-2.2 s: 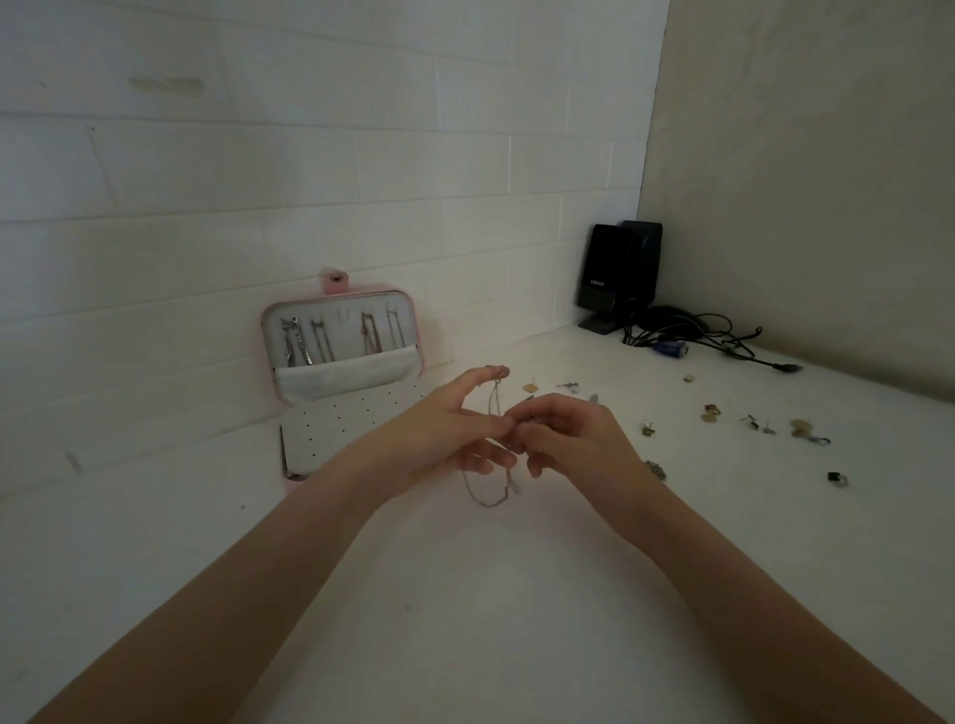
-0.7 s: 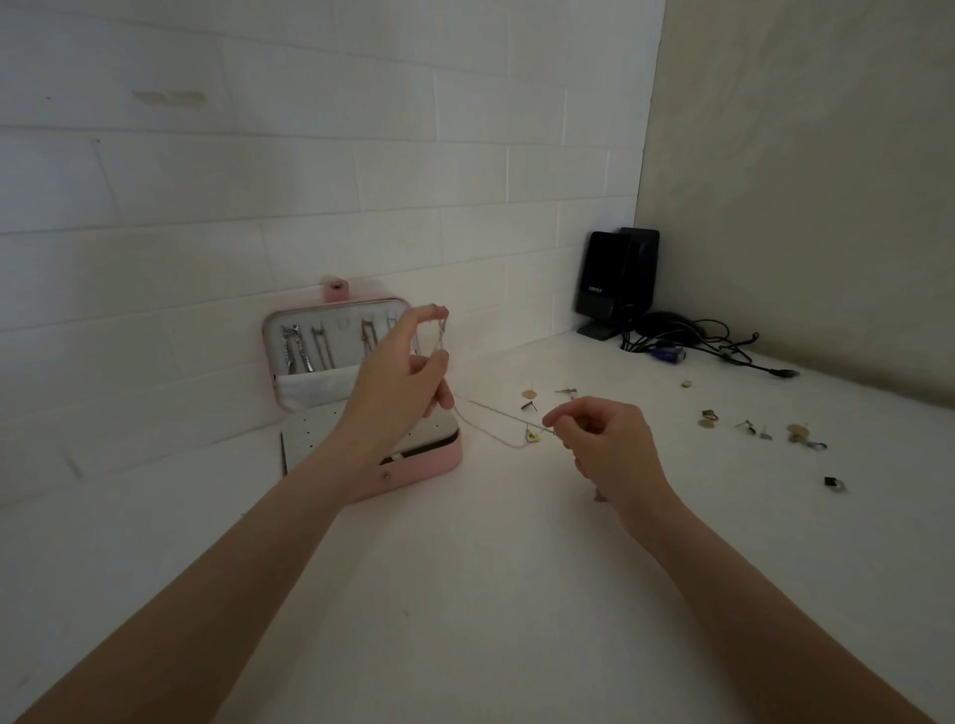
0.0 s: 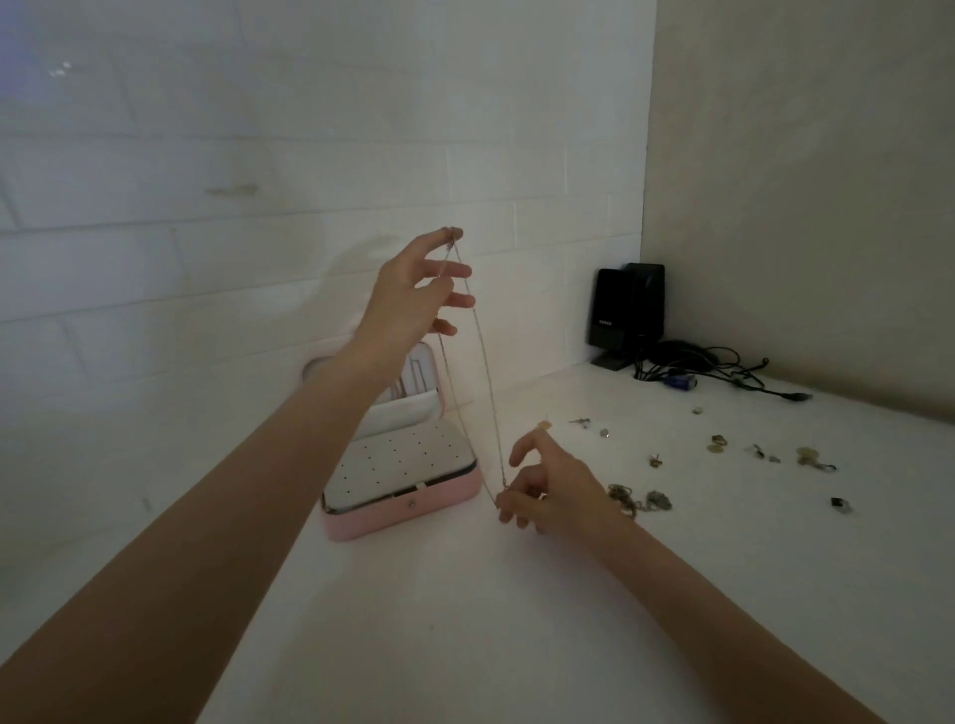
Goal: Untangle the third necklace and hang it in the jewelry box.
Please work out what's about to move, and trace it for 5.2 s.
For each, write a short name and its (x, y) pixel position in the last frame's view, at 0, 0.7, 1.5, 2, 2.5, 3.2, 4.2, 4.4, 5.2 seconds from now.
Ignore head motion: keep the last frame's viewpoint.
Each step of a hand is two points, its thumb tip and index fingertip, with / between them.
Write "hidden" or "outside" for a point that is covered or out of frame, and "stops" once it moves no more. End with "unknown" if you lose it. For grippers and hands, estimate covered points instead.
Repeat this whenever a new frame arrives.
thin chain necklace with small pendant: (475, 381) (432, 378) (335, 302) (357, 381) (373, 380) (395, 353) (386, 356) (374, 354) (377, 376)
left hand: (445, 275)/(461, 228) (435, 312)/(461, 262) (336, 313)/(349, 308) (360, 359)/(367, 371) (352, 347)/(350, 358) (361, 334)/(359, 338) (357, 349)/(358, 361) (358, 348)/(356, 358) (358, 397)/(345, 395)
right hand: (494, 495)/(506, 472) (448, 330)/(433, 337) (340, 218)/(331, 221) (406, 323)/(409, 327) (339, 347)/(335, 374) (353, 312)/(360, 312) (356, 332)/(371, 336) (363, 334)/(378, 335) (381, 356)/(390, 358)

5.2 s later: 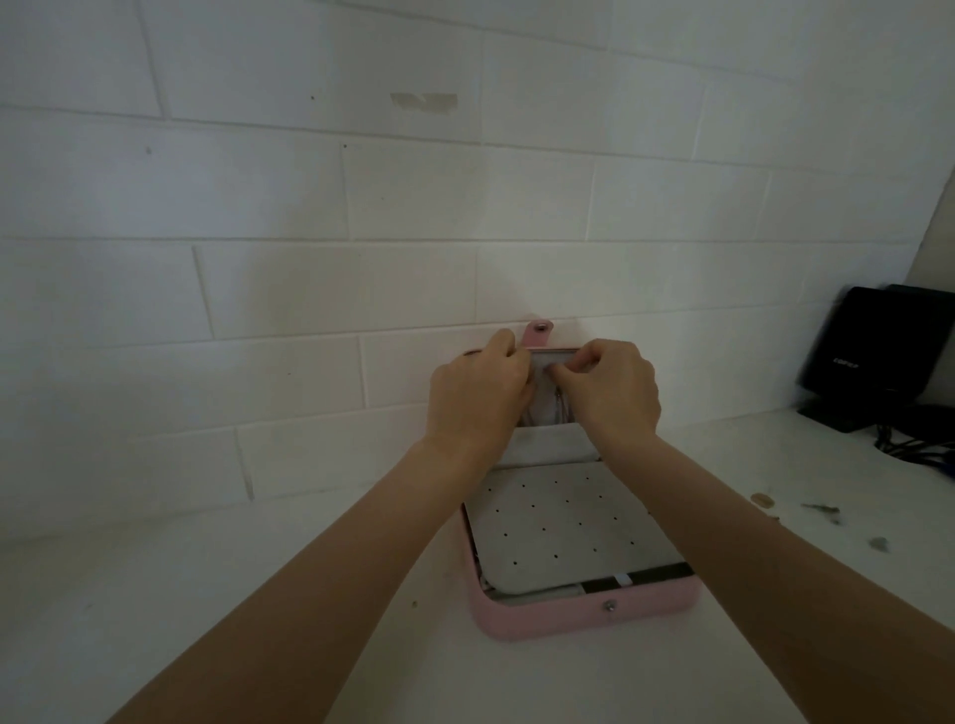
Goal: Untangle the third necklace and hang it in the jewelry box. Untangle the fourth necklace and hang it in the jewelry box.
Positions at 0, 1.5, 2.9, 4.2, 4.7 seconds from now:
thin chain necklace with small pendant: (543, 385) (538, 392) (543, 385) (561, 405) (561, 405)
left hand: (512, 407)/(502, 403) (512, 374)/(498, 382) (521, 370)/(538, 357) outside/(944, 647) (874, 581)/(900, 579)
right hand: (552, 359)/(561, 364) (551, 349)/(566, 362) (549, 326)/(545, 324) outside/(951, 644) (899, 582)/(901, 583)

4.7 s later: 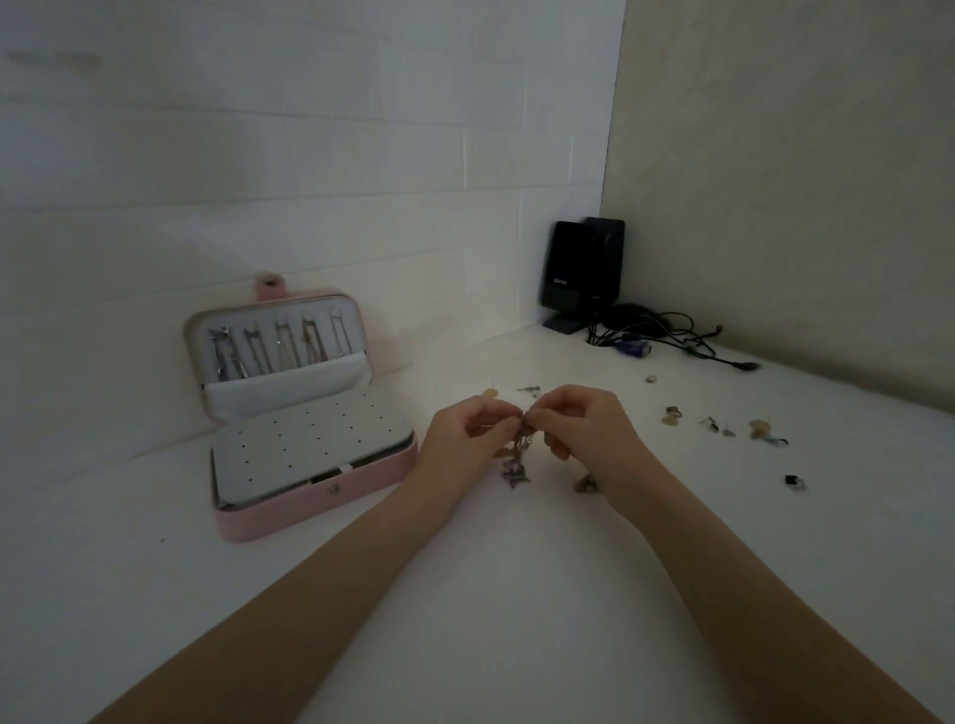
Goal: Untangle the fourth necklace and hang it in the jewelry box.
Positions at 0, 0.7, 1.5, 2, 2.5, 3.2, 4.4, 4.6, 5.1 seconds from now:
left hand: (518, 423)/(525, 416) (504, 423)/(514, 403) (505, 408)/(514, 400) (510, 419)/(519, 404) (510, 403)/(516, 414) (509, 410)/(511, 427) (522, 426)/(518, 436) (508, 420)/(509, 426) (507, 416)/(497, 415)
right hand: (529, 419)/(526, 419) (516, 423)/(516, 400) (515, 415)/(514, 397) (520, 415)/(524, 392) (518, 415)/(520, 388) (515, 415)/(518, 387) (515, 423)/(517, 398) (509, 426)/(511, 407) (516, 422)/(521, 398)

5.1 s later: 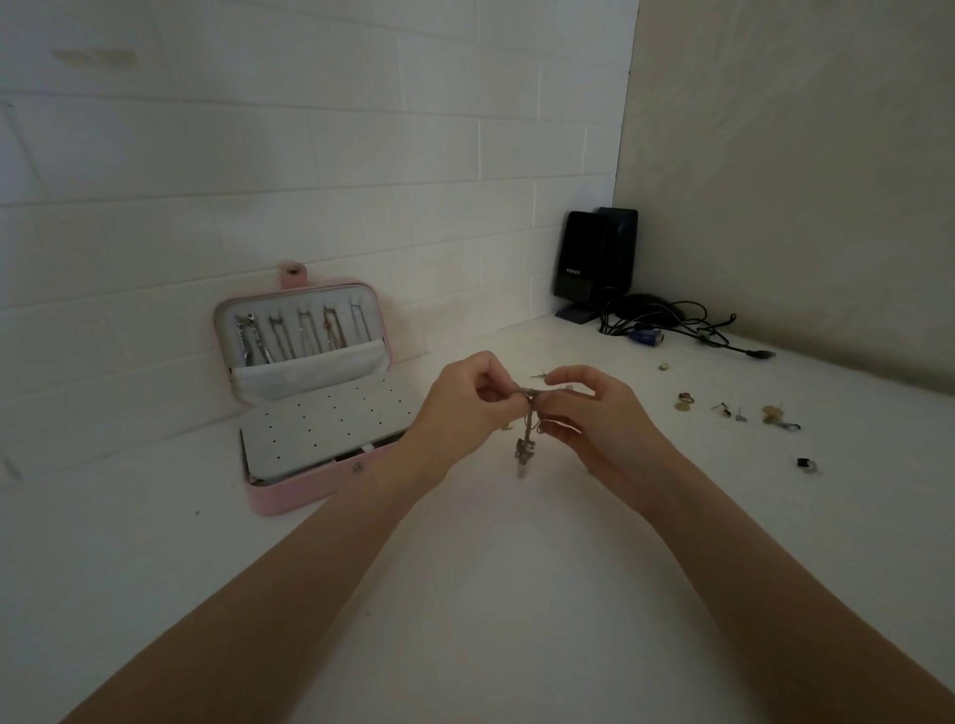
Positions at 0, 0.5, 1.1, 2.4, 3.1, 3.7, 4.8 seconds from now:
tangled silver necklace with butterfly pendant: (527, 430) (530, 403) (522, 412) (535, 422) (531, 423) (528, 433) (532, 417)
left hand: (523, 398)/(514, 396) (529, 384)/(509, 376) (525, 393)/(514, 378) (527, 415)/(526, 414) (522, 394)/(529, 405) (539, 412)/(533, 411) (521, 384)/(518, 386)
right hand: (532, 404)/(536, 381) (538, 383)/(552, 364) (527, 396)/(521, 399) (543, 399)/(540, 404) (540, 399)/(539, 404) (537, 404)/(537, 400) (534, 403)/(525, 406)

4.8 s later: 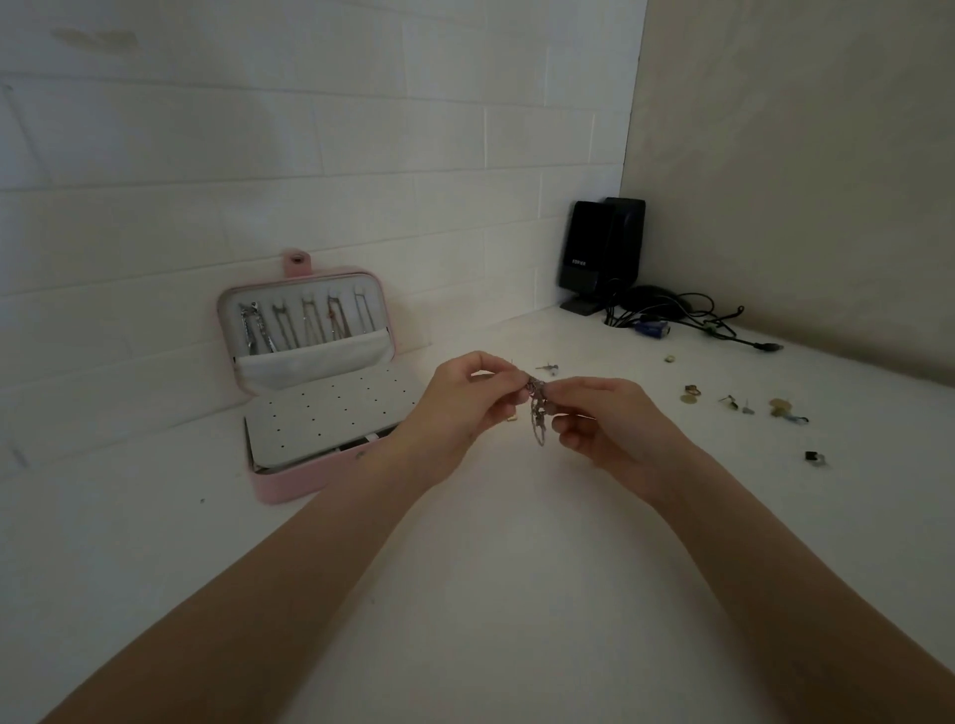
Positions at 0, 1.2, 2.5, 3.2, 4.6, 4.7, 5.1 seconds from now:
tangled silver necklace with butterfly pendant: (537, 408) (530, 418) (532, 410) (546, 415) (528, 432) stops
left hand: (527, 375)/(523, 376) (531, 380)/(536, 372) (508, 362)/(510, 356) (543, 383)/(541, 370) (526, 394)/(533, 410) (525, 398)/(529, 415) (521, 402)/(524, 418)
right hand: (540, 394)/(530, 396) (529, 403)/(519, 403) (529, 395)/(522, 400) (563, 359)/(551, 378) (539, 405)/(533, 416) (534, 406)/(527, 419) (521, 414)/(533, 405)

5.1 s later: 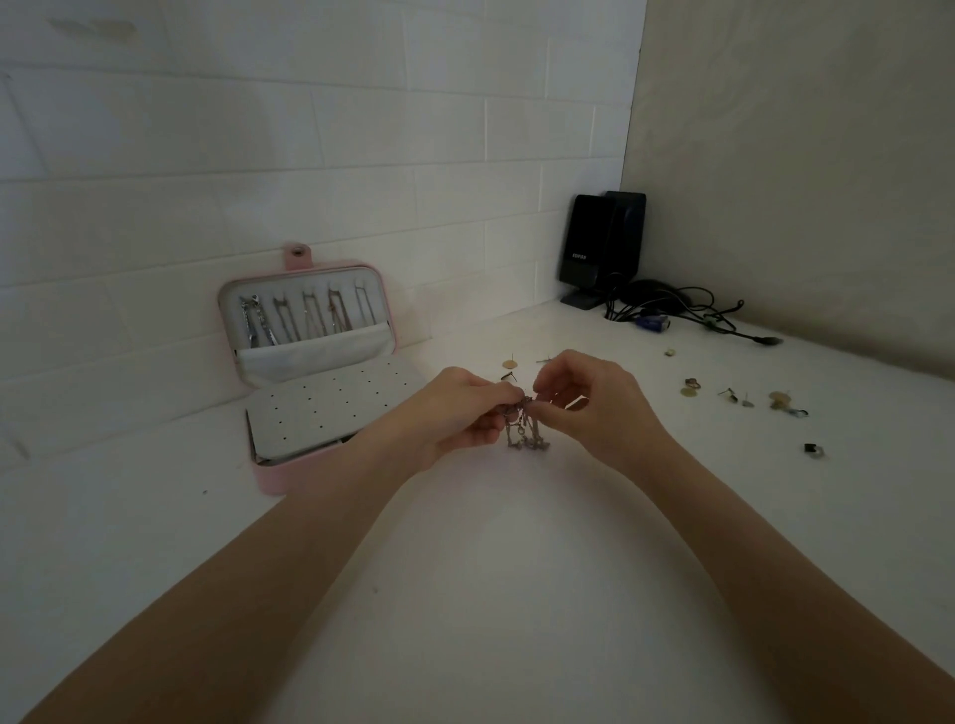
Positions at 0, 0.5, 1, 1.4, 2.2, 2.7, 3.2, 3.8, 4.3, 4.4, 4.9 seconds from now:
left hand: (523, 394)/(525, 410) (534, 400)/(532, 429) (523, 394)/(521, 391) (544, 408)/(542, 403) (535, 390)/(528, 378) (527, 388)/(513, 373) (528, 409)/(525, 397) (521, 405)/(515, 383) (526, 400)/(522, 382) (520, 405)/(518, 387) (520, 407)/(529, 407)
right hand: (522, 406)/(535, 397) (525, 404)/(526, 417) (534, 393)/(536, 418) (540, 381)/(540, 407) (537, 380)/(533, 401) (528, 391)/(525, 389) (521, 421)/(522, 426) (518, 414)/(523, 410) (529, 407)/(524, 410) (531, 399)/(530, 408) (538, 386)/(532, 398)

